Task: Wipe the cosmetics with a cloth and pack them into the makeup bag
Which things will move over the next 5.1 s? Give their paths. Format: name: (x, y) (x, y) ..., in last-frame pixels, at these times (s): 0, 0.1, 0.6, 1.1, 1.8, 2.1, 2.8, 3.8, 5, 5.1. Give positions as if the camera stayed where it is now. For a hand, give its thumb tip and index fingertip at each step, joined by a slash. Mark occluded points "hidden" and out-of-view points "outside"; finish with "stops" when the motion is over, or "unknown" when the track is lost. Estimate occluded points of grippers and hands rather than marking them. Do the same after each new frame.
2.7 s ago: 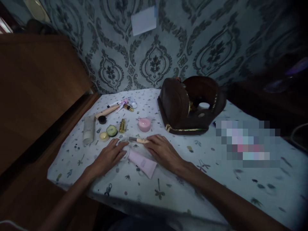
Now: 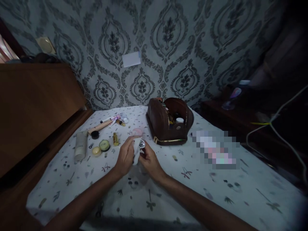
pale pink squeeze tube: (141, 147) (143, 150) (146, 154) (149, 159) (141, 156) (138, 155) (145, 158) (141, 155) (141, 155) (148, 157)
small white cloth: (136, 150) (138, 152) (134, 153) (147, 158) (125, 159) (121, 160) hidden hidden hidden hidden
left hand: (134, 141)/(141, 139) (136, 144)/(142, 144) (135, 145)/(136, 145) (153, 156)/(151, 152) (129, 151)/(127, 151) (127, 147)/(123, 150) (150, 164)/(146, 152) (141, 157)/(133, 150) (141, 149)/(137, 147) (149, 160)/(146, 151)
right hand: (133, 152)/(133, 142) (134, 153)/(132, 145) (147, 156)/(150, 150) (149, 159)/(149, 157) (148, 161)/(148, 156) (149, 159)/(147, 153) (147, 159)/(148, 157) (148, 160)/(149, 158) (148, 158)/(147, 156) (148, 158)/(149, 159)

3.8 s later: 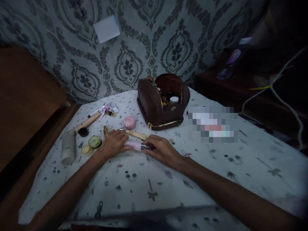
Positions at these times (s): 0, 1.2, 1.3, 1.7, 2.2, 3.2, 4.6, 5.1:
pale pink squeeze tube: (135, 146) (135, 146) (142, 146) (132, 142) (135, 133) (183, 134) (161, 92) (161, 91)
small white cloth: hidden hidden hidden (119, 138) (129, 132) (157, 115) hidden hidden
left hand: (135, 148)/(126, 142) (134, 140)/(130, 138) (145, 150)/(140, 140) (126, 144)/(121, 138) unknown
right hand: (144, 149)/(144, 148) (142, 148)/(142, 146) (143, 148)/(144, 148) (143, 143)/(146, 146) (144, 142)/(145, 142) (191, 121)/(189, 130) (166, 86)/(164, 88) (170, 84)/(165, 85)

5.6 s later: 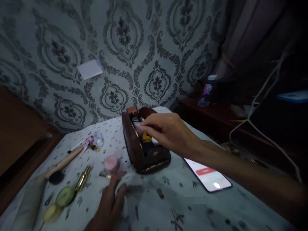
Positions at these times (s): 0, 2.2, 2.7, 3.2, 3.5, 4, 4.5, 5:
slim beige concealer tube: (109, 175) (101, 184) (111, 186) (120, 183) (120, 171) (179, 115) (162, 104) (156, 113)
small white cloth: hidden hidden hidden (113, 201) (114, 205) (142, 135) (144, 130) (137, 130)
right hand: (145, 126)/(142, 131) (107, 208)/(107, 210) (110, 198)/(111, 193) (116, 187)/(120, 183) (111, 201)/(112, 196) (179, 127)/(178, 132) (169, 108)/(169, 113) (164, 105)/(168, 112)

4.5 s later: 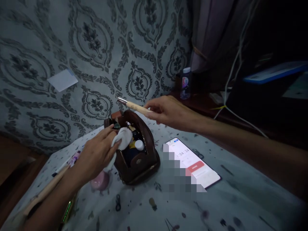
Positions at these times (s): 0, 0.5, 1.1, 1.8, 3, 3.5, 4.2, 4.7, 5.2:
slim beige concealer tube: (137, 108) (136, 117) (118, 124) (118, 124) (112, 125) (114, 122) hidden hidden hidden
small white cloth: (121, 140) (115, 140) (114, 140) (115, 140) (115, 141) (114, 141) (117, 140) (115, 141) (89, 138)
left hand: (121, 141)/(121, 140) (111, 141)/(114, 142) (109, 140)/(112, 143) (110, 140)/(113, 141) (108, 141)/(115, 138) (108, 141)/(116, 138) (111, 141)/(117, 136) (111, 141)/(115, 141) (85, 139)/(88, 145)
right hand: (141, 113)/(145, 116) (138, 109)/(144, 115) (120, 124)/(121, 126) (121, 125)/(124, 128) (115, 127)/(118, 129) (114, 120)/(117, 121) (118, 129)/(115, 131) (121, 123)/(116, 127) (122, 120)/(116, 124)

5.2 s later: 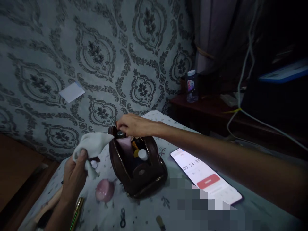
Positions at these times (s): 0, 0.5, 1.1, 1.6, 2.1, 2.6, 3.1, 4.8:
round pink jar: (104, 191) (104, 191) (104, 191) (104, 191) (104, 190) (104, 189) (102, 193) (90, 201)
small white cloth: (91, 148) (82, 185) outside outside (102, 195) (99, 197) (96, 201) hidden
right hand: (123, 128)/(119, 133) (126, 133)/(122, 139) (128, 171)/(124, 174) (103, 216)/(99, 196) (107, 204)/(105, 185) (104, 201)/(103, 194) (102, 203)/(102, 186) (81, 224)/(90, 193)

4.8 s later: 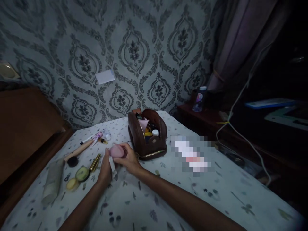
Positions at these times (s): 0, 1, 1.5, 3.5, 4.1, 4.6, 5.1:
round pink jar: (117, 151) (119, 154) (119, 155) (155, 108) (143, 116) (139, 115) (141, 117)
right hand: (113, 160)/(117, 147) (117, 159)/(119, 148) (117, 162)/(119, 149) (153, 113)/(156, 105) (144, 121)/(141, 117) (143, 122)/(140, 118) (143, 123)/(140, 119)

